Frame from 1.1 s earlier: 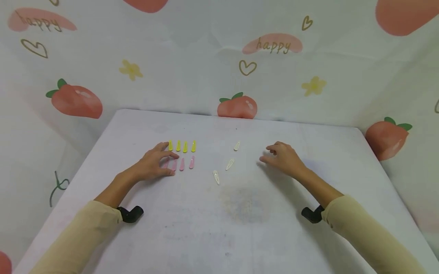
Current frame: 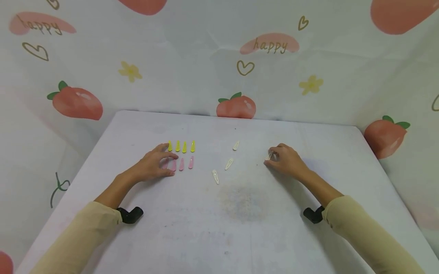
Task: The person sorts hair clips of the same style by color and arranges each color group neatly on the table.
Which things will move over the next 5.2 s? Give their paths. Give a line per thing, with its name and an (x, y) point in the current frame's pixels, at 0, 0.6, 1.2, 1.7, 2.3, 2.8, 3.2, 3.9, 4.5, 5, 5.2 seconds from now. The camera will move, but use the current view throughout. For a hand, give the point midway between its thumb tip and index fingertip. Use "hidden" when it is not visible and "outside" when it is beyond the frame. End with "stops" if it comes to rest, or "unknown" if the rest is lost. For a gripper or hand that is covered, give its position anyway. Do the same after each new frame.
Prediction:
cream snap hair clip: (215, 177) (215, 177) (216, 178) (216, 179) (213, 170) (210, 161) hidden hidden hidden hidden hidden
left hand: (172, 167) (197, 170) (209, 183) (214, 182) (212, 173) (210, 164) (223, 163) (221, 169) (230, 165) stops

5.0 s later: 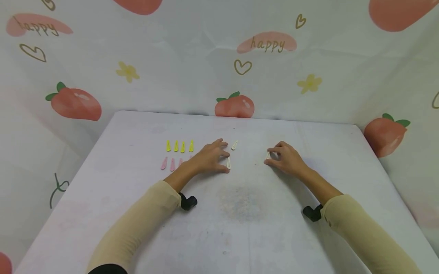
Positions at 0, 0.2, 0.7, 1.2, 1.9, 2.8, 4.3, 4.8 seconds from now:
cream snap hair clip: (228, 163) (229, 163) (217, 160) stops
cream snap hair clip: (235, 145) (235, 145) (235, 145) (235, 145) (234, 145) (235, 147) (225, 161) (225, 161)
cream snap hair clip: (268, 155) (268, 155) (267, 156) (268, 155) (268, 155) (268, 155) (267, 156) (237, 161)
left hand: (228, 165) (227, 165) (215, 163) (225, 157) (233, 146) (235, 147) (224, 163) (225, 163)
right hand: (266, 157) (266, 157) (266, 157) (266, 157) (266, 157) (266, 157) (264, 158) (235, 163)

